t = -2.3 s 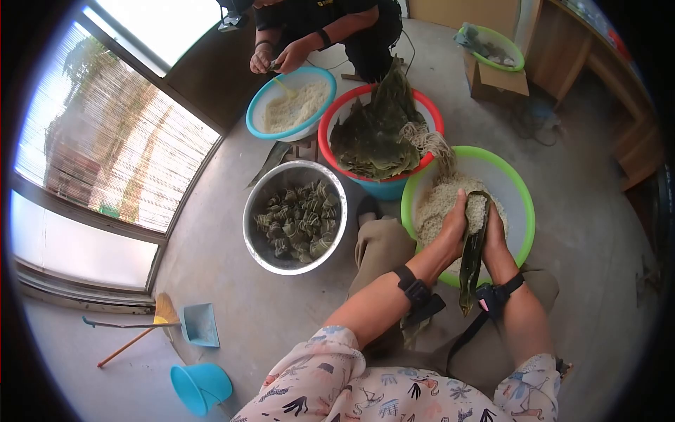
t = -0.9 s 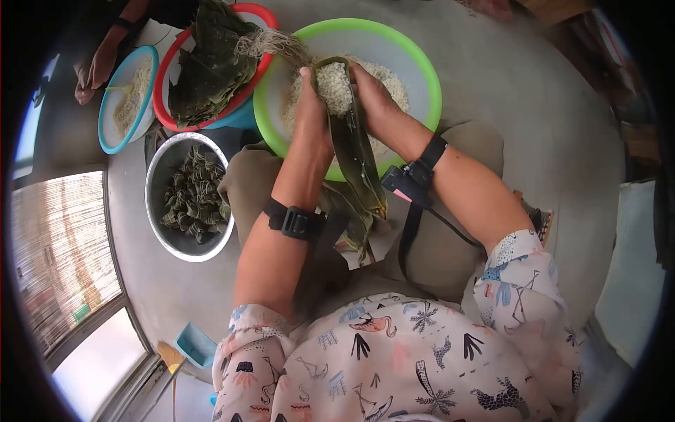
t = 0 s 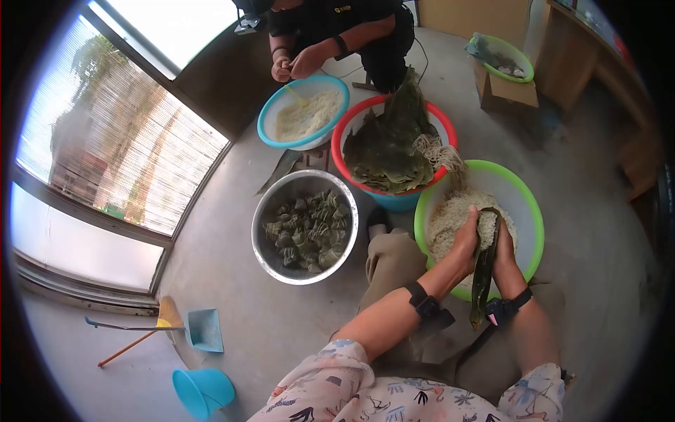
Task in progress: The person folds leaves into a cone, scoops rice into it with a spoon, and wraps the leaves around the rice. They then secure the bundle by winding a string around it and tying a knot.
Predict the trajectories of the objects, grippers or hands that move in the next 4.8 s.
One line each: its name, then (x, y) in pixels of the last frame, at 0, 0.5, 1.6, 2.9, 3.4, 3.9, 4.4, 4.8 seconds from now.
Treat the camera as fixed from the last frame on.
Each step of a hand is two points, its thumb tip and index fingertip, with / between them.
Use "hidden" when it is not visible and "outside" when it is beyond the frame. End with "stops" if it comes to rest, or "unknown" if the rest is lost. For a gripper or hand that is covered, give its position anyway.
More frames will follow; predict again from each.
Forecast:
bamboo leaf rice bundle: (486, 247) (489, 244) (464, 238) (474, 241) (486, 218) (479, 213) (475, 208) (473, 206)
left hand: (470, 205)/(491, 215) (474, 203)/(492, 207) (453, 191)/(475, 208) (462, 200)/(479, 209) (490, 231)/(493, 217) (481, 214)/(485, 209) (469, 207)/(474, 205) (468, 207)/(477, 204)
right hand: (500, 213)/(484, 211) (501, 212)/(486, 207) (488, 253)/(494, 233) (486, 258)/(483, 250) (490, 232)/(499, 229) (490, 222)/(503, 213) (482, 223)/(488, 212) (479, 224)/(486, 212)

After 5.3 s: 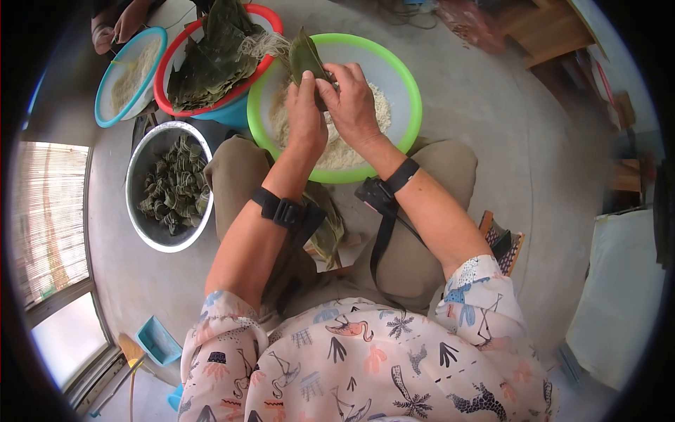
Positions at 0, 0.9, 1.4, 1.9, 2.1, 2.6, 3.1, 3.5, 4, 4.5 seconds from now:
bamboo leaf rice bundle: (307, 63) (315, 73) (314, 78) (334, 61) (331, 63) (337, 63) (342, 69) (347, 68) stops
left hand: (304, 71)/(320, 71) (302, 76)/(318, 73) (301, 80)/(318, 80) (332, 73)/(323, 63) (333, 74)/(317, 62) (335, 77)/(324, 68) (344, 82)/(334, 74) (337, 77)/(332, 72) (340, 78)/(331, 67) (338, 81)/(332, 83)
right hand: (321, 83)/(328, 68) (329, 84)/(332, 75) (318, 113)/(323, 81) (341, 79)/(336, 70) (339, 77)/(335, 70) (345, 72)/(334, 73) (351, 72)/(340, 74) (349, 73)/(339, 74) (352, 73)/(342, 71) (349, 79)/(341, 76)

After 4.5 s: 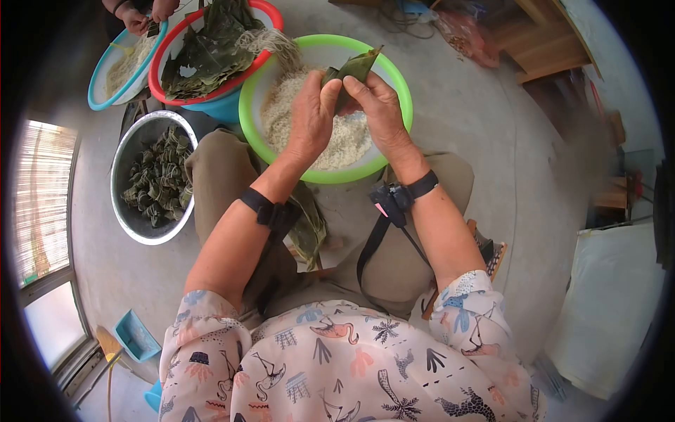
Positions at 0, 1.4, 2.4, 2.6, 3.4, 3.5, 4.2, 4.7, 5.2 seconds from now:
bamboo leaf rice bundle: (349, 75) (331, 108) (325, 113) (327, 114) (319, 114) (318, 114) (327, 112) (318, 99) (290, 100)
left hand: (338, 81)/(332, 83) (319, 86)/(337, 112) (317, 87)/(332, 105) (318, 90)/(333, 107) (310, 87)/(328, 103) (310, 87)/(328, 103) (318, 87)/(328, 103) (309, 90)/(309, 107) (281, 96)/(278, 107)
right hand: (350, 80)/(342, 77) (354, 94)/(348, 85) (345, 112)/(340, 107) (348, 115)/(340, 109) (340, 113)/(326, 113) (340, 114)/(326, 116) (331, 102)/(327, 114) (329, 93)/(318, 88) (303, 96)/(294, 90)

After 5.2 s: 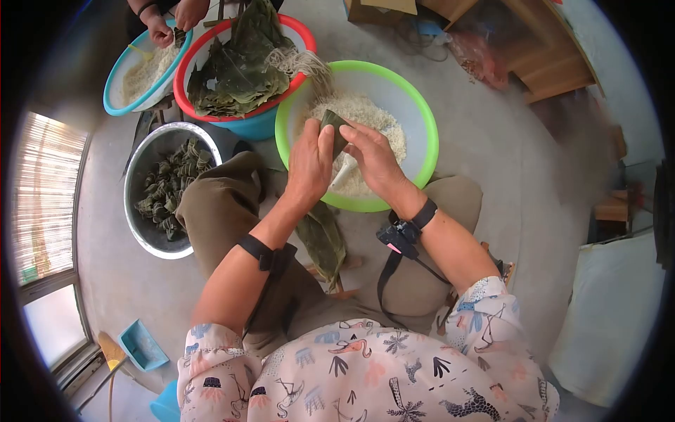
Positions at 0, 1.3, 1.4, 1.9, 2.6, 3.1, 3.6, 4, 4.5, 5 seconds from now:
bamboo leaf rice bundle: (334, 131) (283, 118) (287, 119) (291, 122) (325, 121) (386, 133) (333, 124) (335, 130) (335, 135) (355, 161)
piece of string: hidden (316, 65) (312, 70) (321, 73) (460, 115) (421, 122) (407, 120) (373, 123) (378, 134) (380, 157)
left hand: (328, 127)/(322, 136) (262, 109)/(285, 120) (265, 110)/(289, 121) (273, 112)/(294, 121) (313, 107)/(329, 117) (383, 115)/(399, 129) (332, 107)/(349, 119) (334, 114)/(351, 128) (336, 118)/(348, 133) (362, 148)/(361, 160)
right hand: (348, 129)/(336, 120) (322, 76)/(324, 73) (319, 76)/(321, 72) (336, 78)/(337, 79) (486, 100)/(483, 97) (433, 121)/(428, 119) (460, 115)/(459, 115) (401, 132)/(396, 115) (400, 142)/(397, 138) (397, 149)/(394, 143)

